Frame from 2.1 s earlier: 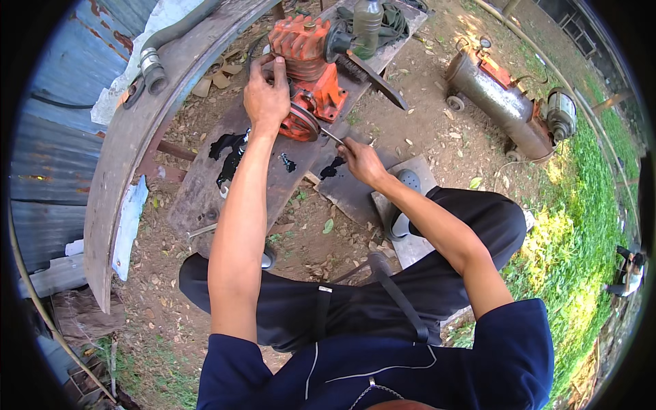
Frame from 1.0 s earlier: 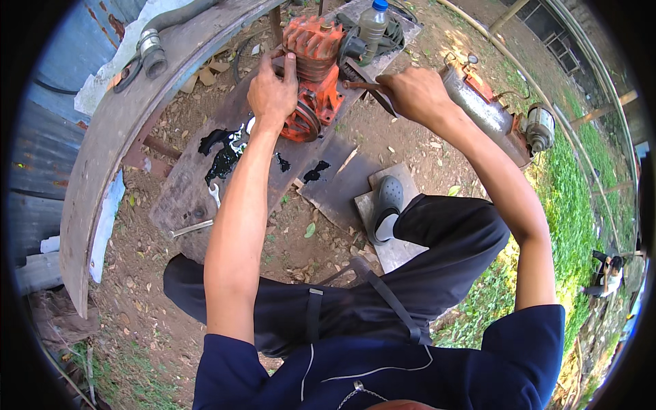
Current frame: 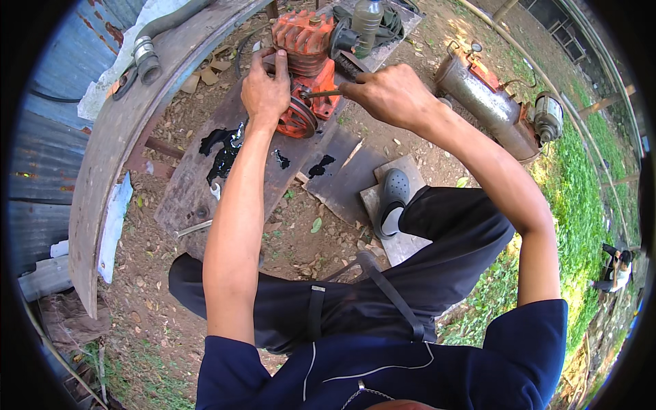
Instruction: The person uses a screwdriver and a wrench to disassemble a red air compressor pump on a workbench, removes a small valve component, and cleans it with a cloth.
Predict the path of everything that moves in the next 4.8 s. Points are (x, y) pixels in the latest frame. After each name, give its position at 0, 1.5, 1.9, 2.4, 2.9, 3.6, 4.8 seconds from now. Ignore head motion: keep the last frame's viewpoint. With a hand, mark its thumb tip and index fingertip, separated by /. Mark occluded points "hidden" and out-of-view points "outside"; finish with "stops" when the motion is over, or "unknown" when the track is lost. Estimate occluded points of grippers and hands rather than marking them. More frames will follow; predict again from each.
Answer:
long combination wrench: (328, 93) (331, 101) (314, 112) (321, 128) (326, 106) (319, 99) (318, 118)
left hand: (284, 52)/(271, 53) (281, 52)/(268, 52) (276, 62)/(253, 55) (291, 104)/(280, 96) (296, 99)/(284, 95) (308, 105)/(288, 97) (307, 103)/(292, 103)
right hand: (361, 95)/(348, 90) (362, 116)/(366, 116) (343, 140)/(340, 131) (349, 145)/(343, 137) (357, 121)/(353, 120) (345, 118)/(344, 118) (322, 129)/(329, 133)

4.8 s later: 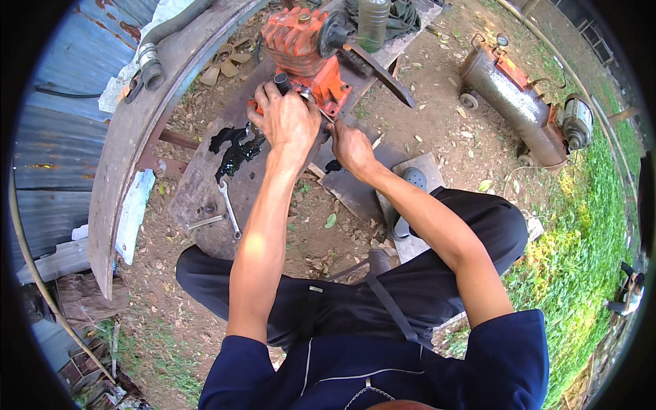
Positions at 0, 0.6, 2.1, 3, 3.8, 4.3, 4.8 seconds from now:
long combination wrench: (326, 116) (323, 119) (325, 91) (318, 95) (328, 100) (331, 101) (329, 106)
right hand: (330, 127)/(338, 131) (328, 134)/(336, 134) (354, 92)/(347, 83) (344, 97)/(348, 95) (363, 115)/(364, 116) (365, 119)/(370, 121) (350, 121)/(364, 127)

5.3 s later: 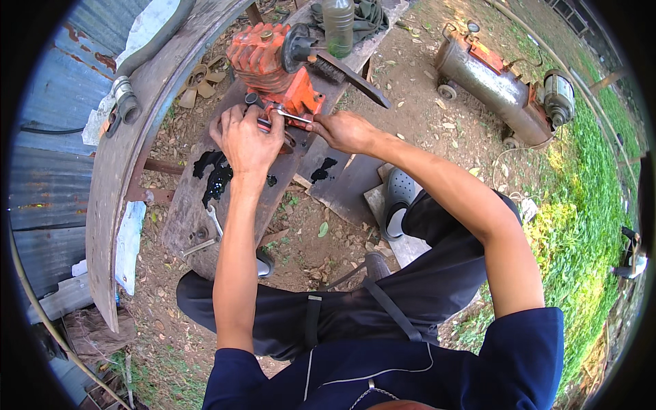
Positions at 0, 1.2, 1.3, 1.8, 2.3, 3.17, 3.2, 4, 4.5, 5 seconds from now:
long combination wrench: (300, 120) (302, 123) (298, 123) (299, 122) (304, 125) (305, 123) (305, 123) (327, 106) (332, 98) (304, 101)
left hand: (273, 113)/(260, 117) (256, 95)/(236, 87) (241, 71)/(217, 69) (246, 36)/(249, 24) (244, 35)/(249, 26) (247, 29)/(254, 20) (247, 29)/(254, 20) (237, 78)/(239, 81) (248, 89)/(250, 88) (248, 96)/(253, 94)
right hand: (311, 130)/(318, 126) (311, 131)/(323, 137) (307, 131)/(319, 137) (307, 129)/(330, 146) (309, 132)/(329, 146) (311, 132)/(317, 137) (312, 132)/(317, 137) (348, 117)/(353, 111) (352, 107)/(356, 101) (330, 102)/(332, 96)

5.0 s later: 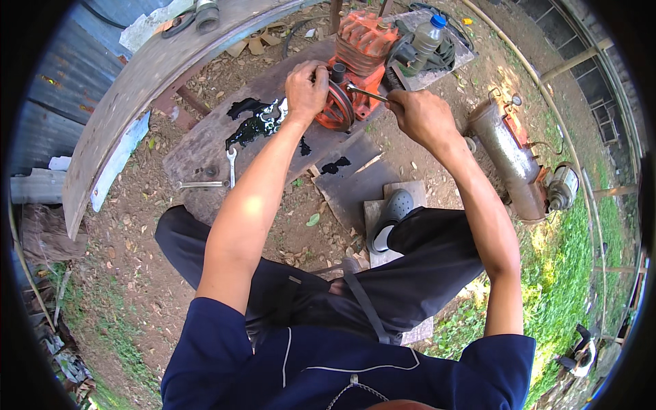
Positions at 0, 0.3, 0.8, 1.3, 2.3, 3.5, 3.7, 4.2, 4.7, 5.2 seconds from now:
long combination wrench: (371, 95) (373, 97) (374, 98) (375, 96) (372, 98) (366, 102) (367, 104) (366, 109) (362, 100) (364, 101)
left hand: (323, 67)/(325, 67) (323, 68)/(326, 69) (327, 66)/(328, 69) (327, 66)/(327, 70) (321, 67)/(325, 70) (308, 63)/(318, 75) (307, 63)/(317, 75) (293, 70)/(310, 82) (397, 58)/(406, 20) (385, 56)/(393, 24)
right hand: (393, 106)/(394, 103) (394, 101)/(395, 98) (395, 95)/(396, 91) (395, 99)/(401, 98) (390, 106)/(405, 108) (377, 111)/(393, 122) (378, 112)/(394, 124) (380, 120)/(393, 131) (373, 109)/(386, 120) (378, 113)/(386, 119)

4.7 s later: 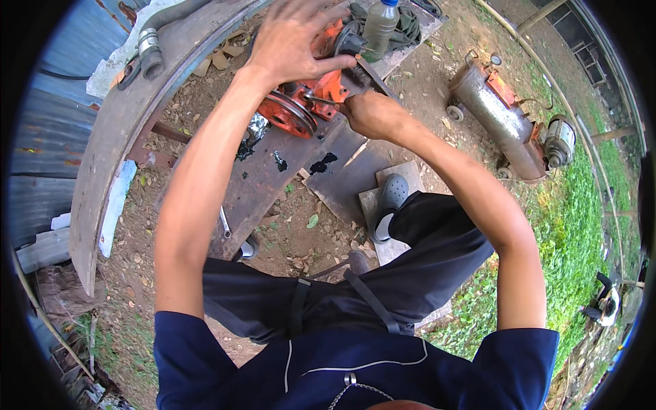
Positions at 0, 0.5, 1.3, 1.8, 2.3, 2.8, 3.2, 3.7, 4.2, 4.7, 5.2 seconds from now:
red air compressor pump: (308, 78) (308, 84) (309, 86) (306, 81) (310, 72) (299, 66) (303, 64) (315, 74) (316, 76) (322, 85) (321, 89)
long combination wrench: (328, 101) (328, 101) (330, 104) (326, 103) (324, 101) (345, 96) (417, 55) (382, 52) (364, 86) (367, 110) (379, 109)
left hand: (351, 52)/(351, 8) (339, 53)/(339, 16) (342, 61)/(341, 19) (325, 46)/(328, 18) (328, 46)/(332, 16) (281, 92)/(262, 55) (288, 106)/(267, 80) (347, 107)/(308, 85) (300, 109)/(291, 106) (325, 124)/(310, 125) (314, 139)/(305, 135)
right hand: (341, 109)/(358, 115) (347, 111)/(358, 114) (346, 117)/(358, 119) (337, 112)/(347, 116) (328, 113)/(336, 117) (350, 102)/(358, 108) (381, 76)/(395, 72) (348, 51)/(357, 40) (354, 90)/(359, 86) (363, 108)/(365, 99) (373, 106)/(379, 100)

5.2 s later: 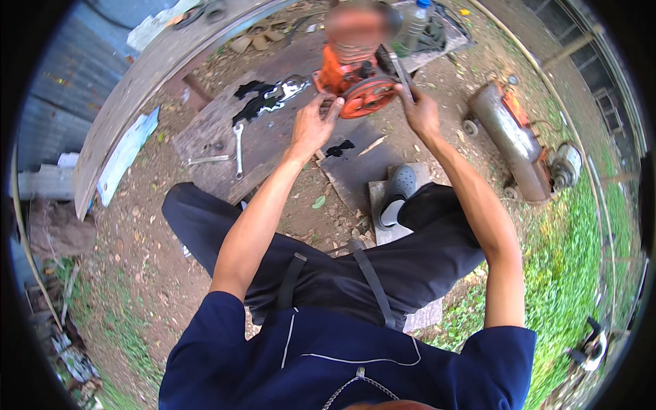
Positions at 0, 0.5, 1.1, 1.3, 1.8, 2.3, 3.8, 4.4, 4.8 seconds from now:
long combination wrench: (402, 77) (305, 134) (264, 142) (266, 146) (249, 149) (258, 149) stops
shorter silver combination wrench: (239, 150) (239, 150) (239, 150) (239, 150) (241, 155) (233, 128) stops
small round red valve cap: (218, 146) (218, 146) (207, 150) (204, 140) (218, 131) (265, 126) (310, 141) (315, 146) (326, 154)
dark green cloth: (430, 36) (430, 36) (430, 36) (430, 36) (430, 36) (430, 36) (393, 159) (335, 159) (343, 160)
left hand: (342, 100)/(333, 100) (209, 135)/(207, 128) (219, 143)/(215, 140) (198, 143)/(205, 139) (209, 135)/(219, 130) (257, 123)/(267, 122) (304, 132)/(313, 139) (313, 141)/(325, 144) (318, 145)/(330, 152)
right hand: (397, 87)/(402, 86) (317, 144)/(320, 139) (285, 162)/(274, 138) (289, 170)/(277, 147) (267, 167)/(259, 154) (419, 43)/(424, 43) (421, 137)/(423, 136) (357, 206)/(359, 180) (372, 167)/(391, 173)

